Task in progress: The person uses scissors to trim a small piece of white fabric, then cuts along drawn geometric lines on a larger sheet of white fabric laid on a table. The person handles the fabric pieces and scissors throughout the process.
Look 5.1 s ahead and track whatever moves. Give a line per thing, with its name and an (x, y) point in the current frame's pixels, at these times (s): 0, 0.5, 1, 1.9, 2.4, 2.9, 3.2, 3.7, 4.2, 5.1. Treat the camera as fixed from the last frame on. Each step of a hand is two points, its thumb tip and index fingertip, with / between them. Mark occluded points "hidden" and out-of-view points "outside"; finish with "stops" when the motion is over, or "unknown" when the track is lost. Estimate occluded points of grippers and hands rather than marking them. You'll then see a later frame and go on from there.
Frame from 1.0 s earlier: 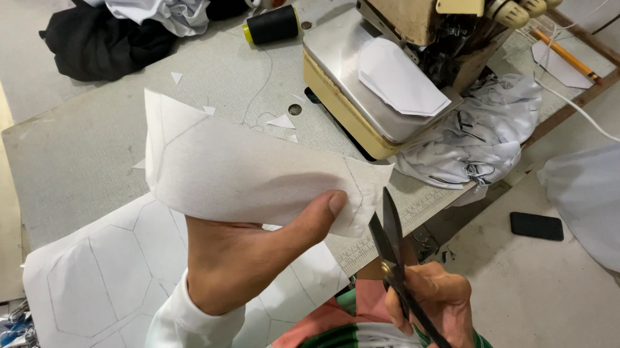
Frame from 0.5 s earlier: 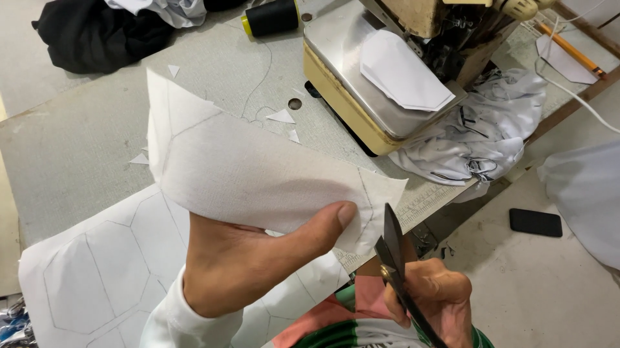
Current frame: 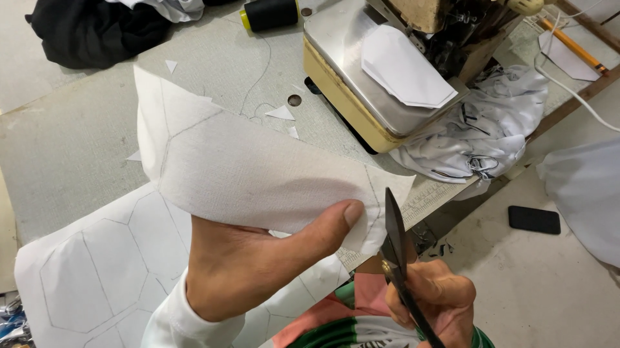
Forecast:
small white fabric piece with pencil lines: (259, 172) (254, 173) (250, 175) (245, 174) (243, 177) (244, 177) (246, 175) (249, 175) (256, 177) (257, 181)
left hand: (354, 203)/(329, 179) (356, 204)/(328, 186) (356, 203)/(323, 184) (352, 206)/(313, 185) (351, 211)/(316, 195) (352, 215)/(316, 202) (352, 215)/(312, 195) (354, 212)/(320, 200) (354, 213)/(318, 199) (358, 216)/(322, 202)
right hand: (416, 330)/(408, 265) (404, 297)/(402, 272) (402, 298)/(402, 267) (412, 275)/(407, 322) (412, 282)/(409, 329) (411, 284)/(408, 332) (412, 284)/(409, 333) (407, 278)/(396, 325) (404, 291)/(393, 305) (397, 334)/(401, 272)

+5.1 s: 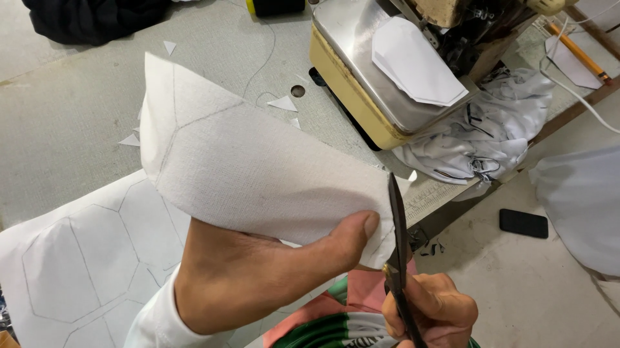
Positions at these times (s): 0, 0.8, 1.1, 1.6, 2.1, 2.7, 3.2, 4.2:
small white fabric piece with pencil lines: (263, 172) (227, 167) (247, 187) (247, 198) (244, 204) (249, 206) (247, 209) (244, 212)
left hand: (369, 214)/(330, 197) (335, 159)/(319, 162) (344, 165)/(337, 194) (366, 178)/(364, 195) (369, 180)/(348, 212) (372, 185)/(341, 215) (373, 187)/(330, 206) (374, 192)/(329, 200)
right hand: (398, 334)/(405, 272) (399, 305)/(401, 277) (403, 290)/(391, 275) (414, 308)/(400, 271) outside/(403, 266) (397, 311)/(402, 268) (404, 311)/(399, 268) (399, 283)/(398, 307)

